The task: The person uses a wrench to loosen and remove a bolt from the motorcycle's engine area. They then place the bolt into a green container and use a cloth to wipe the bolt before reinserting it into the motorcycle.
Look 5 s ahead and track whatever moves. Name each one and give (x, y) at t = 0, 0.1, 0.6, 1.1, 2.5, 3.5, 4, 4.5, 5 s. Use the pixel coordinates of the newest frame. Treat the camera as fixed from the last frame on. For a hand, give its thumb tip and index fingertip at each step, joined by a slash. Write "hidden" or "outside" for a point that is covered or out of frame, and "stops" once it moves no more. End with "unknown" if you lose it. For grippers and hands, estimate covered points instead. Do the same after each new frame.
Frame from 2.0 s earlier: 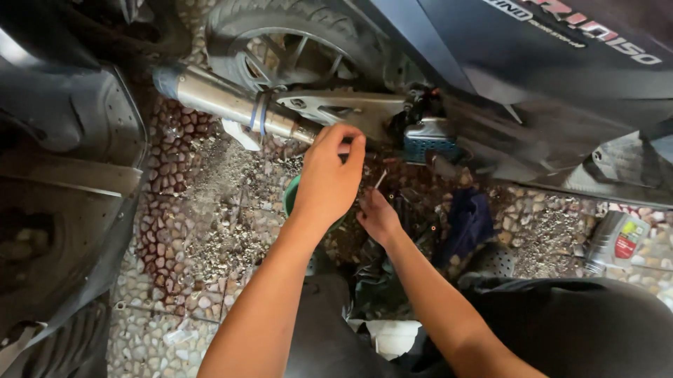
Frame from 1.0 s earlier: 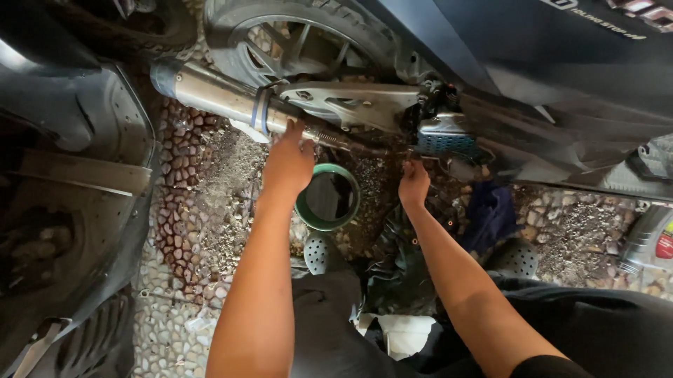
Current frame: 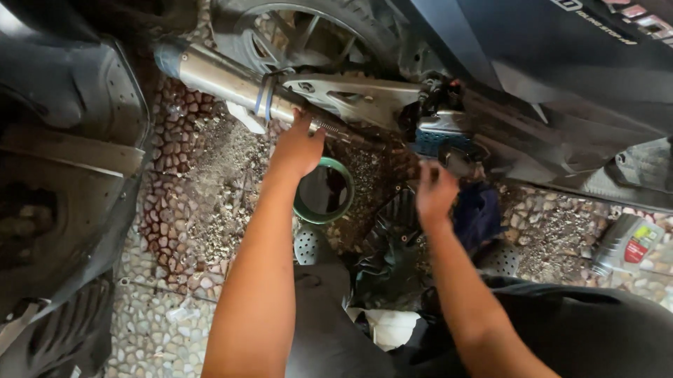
small silver wrench: (426, 164) (426, 179) (433, 214) hidden hidden (410, 155) (416, 154) (409, 165) (409, 158)
right hand: (425, 164)/(430, 168) (418, 179)/(420, 188) (407, 202)/(411, 192) (429, 216)/(420, 203) (445, 222)/(432, 211) (417, 162)/(415, 163) (422, 160)/(426, 161) (416, 178)/(414, 177) (412, 166)/(412, 164)

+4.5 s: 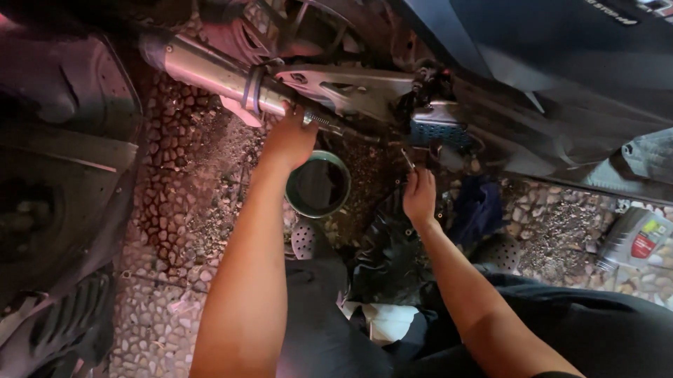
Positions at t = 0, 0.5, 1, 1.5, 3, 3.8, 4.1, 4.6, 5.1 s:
small silver wrench: (407, 160) (408, 152) (399, 147) (415, 143) (392, 151) (411, 146) (417, 148) (400, 147) (392, 156)
right hand: (413, 172)/(412, 172) (411, 160)/(411, 158) (398, 151)/(393, 152) (430, 147)/(434, 156) (387, 159)/(385, 156) (422, 160)/(430, 148) (431, 161)/(437, 144) (416, 155)/(418, 151) (389, 164)/(391, 162)

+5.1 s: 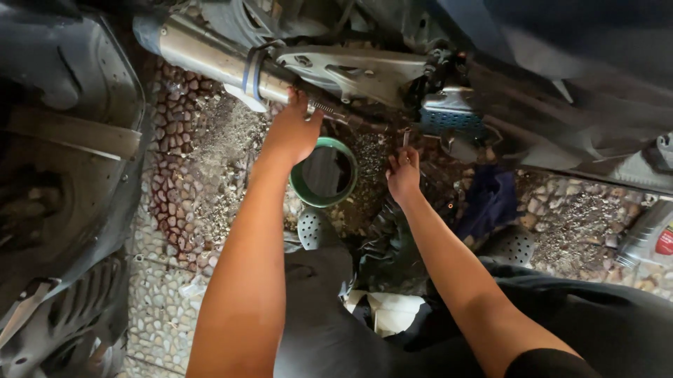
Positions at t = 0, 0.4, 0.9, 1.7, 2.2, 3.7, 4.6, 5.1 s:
small silver wrench: (405, 142) (412, 139) (414, 137) (424, 135) (430, 138) (404, 137) (421, 135) (422, 127)
right hand: (402, 151)/(403, 149) (412, 147)/(413, 141) (413, 141)/(414, 137) (430, 142)/(435, 144) (442, 137)/(443, 128) (402, 146)/(399, 142) (425, 142)/(427, 142) (442, 137)/(449, 128)

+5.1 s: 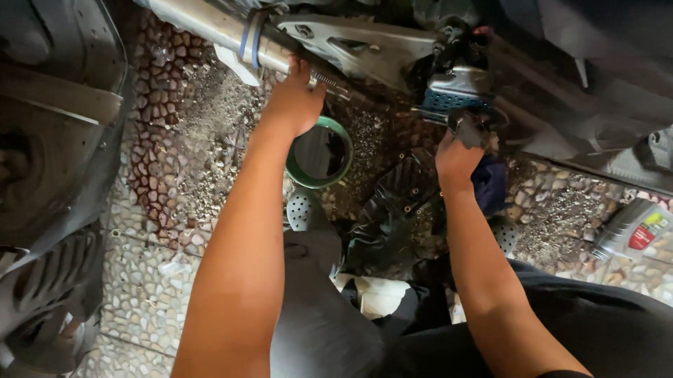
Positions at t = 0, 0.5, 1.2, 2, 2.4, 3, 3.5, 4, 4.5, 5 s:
small silver wrench: (431, 113) (410, 137) (376, 136) (416, 118) (427, 116) (435, 111) (392, 139) (395, 128) (398, 121) (410, 114)
right hand: (451, 125)/(458, 116) (419, 152)/(417, 156) (373, 157)/(370, 158) (415, 122)/(415, 121) (439, 124)/(454, 119) (435, 107)/(444, 105) (412, 153)/(413, 152) (397, 146)/(391, 142) (396, 128)/(391, 125) (409, 119)/(405, 119)

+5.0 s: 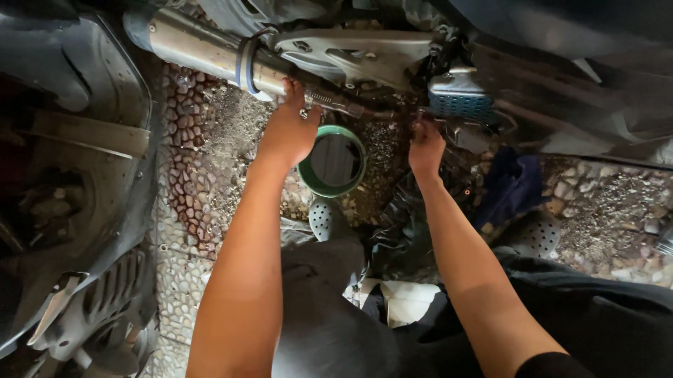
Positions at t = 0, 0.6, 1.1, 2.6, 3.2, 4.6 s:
small silver wrench: (420, 119) (435, 115) (427, 126) (432, 118) (435, 100) (419, 115)
right hand: (419, 124)/(415, 124) (453, 120)/(466, 126) (448, 131)/(449, 128) (439, 128)/(444, 129) (479, 117)/(489, 103) (415, 123)/(415, 120)

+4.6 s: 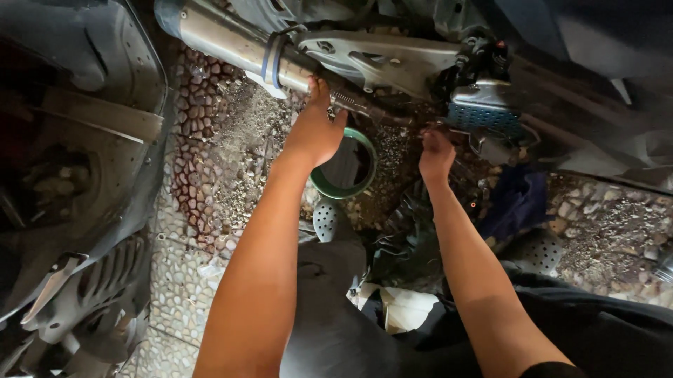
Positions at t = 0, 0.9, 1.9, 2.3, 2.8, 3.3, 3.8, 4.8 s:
small silver wrench: (430, 128) (444, 132) (427, 135) (416, 147) (422, 133) (439, 128) (456, 132) (423, 136)
right hand: (426, 135)/(426, 133) (447, 139)/(451, 142) (431, 156)/(431, 160) (406, 155)/(403, 151) (420, 138)/(418, 134) (443, 137)/(446, 135) (479, 130)/(476, 129) (421, 141)/(420, 140)

